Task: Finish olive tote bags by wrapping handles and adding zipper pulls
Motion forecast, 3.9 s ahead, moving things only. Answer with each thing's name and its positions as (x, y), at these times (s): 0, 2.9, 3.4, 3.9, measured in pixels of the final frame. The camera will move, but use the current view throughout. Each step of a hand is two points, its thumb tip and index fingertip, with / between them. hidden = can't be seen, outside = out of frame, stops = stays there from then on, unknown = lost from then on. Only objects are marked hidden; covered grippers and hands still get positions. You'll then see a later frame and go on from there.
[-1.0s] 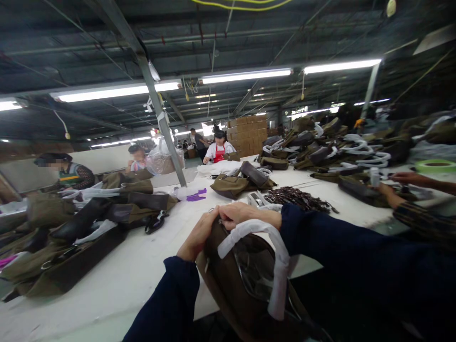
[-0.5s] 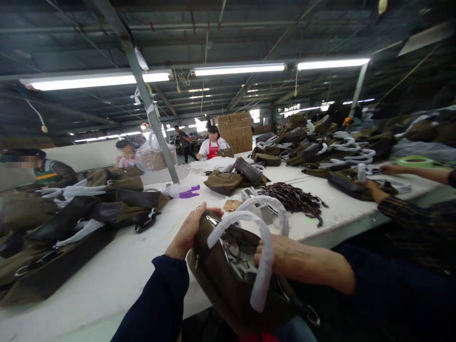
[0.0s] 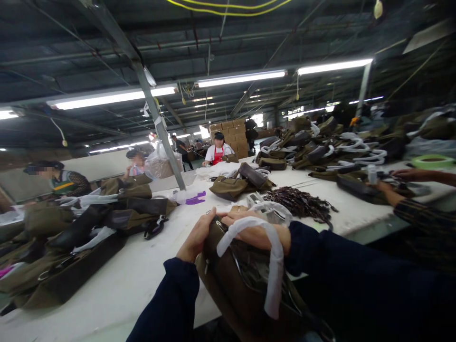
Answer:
olive tote bag: (246, 280) (235, 260) (224, 258) (226, 250)

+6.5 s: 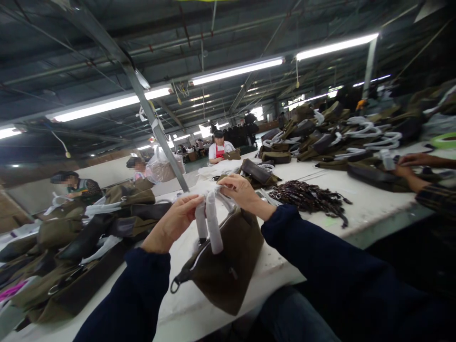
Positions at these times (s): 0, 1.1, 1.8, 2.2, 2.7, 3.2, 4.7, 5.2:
olive tote bag: (227, 255) (237, 253) (233, 257) (229, 259) (232, 265) (233, 266) (190, 252) (206, 242)
white handle wrapping strip: hidden (266, 286) (274, 280) (277, 281) (282, 272) (285, 268) (219, 236) (236, 222)
left hand: (206, 197)/(211, 201) (214, 218)/(214, 222) (201, 226)/(204, 231) (207, 208)/(209, 203) (228, 214)/(224, 201) (217, 233)/(219, 227) (168, 211)/(155, 226) (203, 197)/(193, 205)
right hand: (219, 189)/(217, 188) (235, 210)/(235, 212) (236, 219)/(243, 221) (234, 215)/(244, 218) (232, 205)/(236, 196) (228, 200)/(228, 198) (241, 217)/(240, 220) (246, 210)/(248, 214)

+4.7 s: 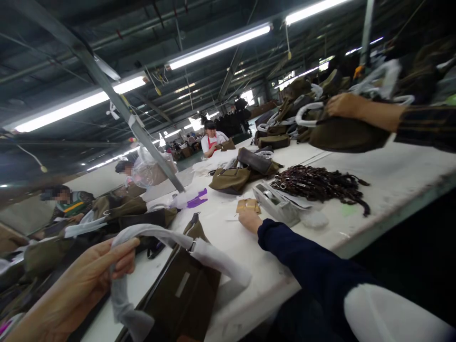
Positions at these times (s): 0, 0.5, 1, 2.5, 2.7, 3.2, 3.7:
olive tote bag: (178, 294) (199, 276) (198, 280) (194, 299) (194, 301) (192, 320) (196, 319)
white handle wrapping strip: (217, 260) (238, 238) (239, 240) (189, 215) (188, 216) (179, 215) (185, 219)
left hand: (138, 241)/(122, 265) (188, 212)/(176, 223) (188, 211)/(181, 220) (175, 215)/(173, 221) (168, 211)/(163, 214) (173, 210)/(169, 214) (182, 215)/(176, 220)
right hand: (244, 217)/(243, 220) (249, 210)/(251, 213) (249, 217)/(255, 219) (189, 224)/(196, 229) (192, 225)/(199, 229) (185, 208)/(185, 205) (187, 217)/(196, 225)

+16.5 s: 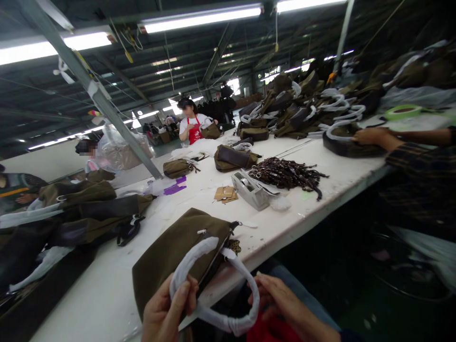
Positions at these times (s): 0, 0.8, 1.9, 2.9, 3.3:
olive tote bag: (182, 261) (146, 334) (194, 279) (186, 291) (181, 284)
braided brown zipper pull: (233, 246) (233, 246) (233, 246) (204, 253) (202, 253)
right hand: (258, 276)/(250, 290) (161, 204)/(145, 218) (228, 261)/(225, 249) (226, 271)/(222, 253) (287, 218)/(290, 217)

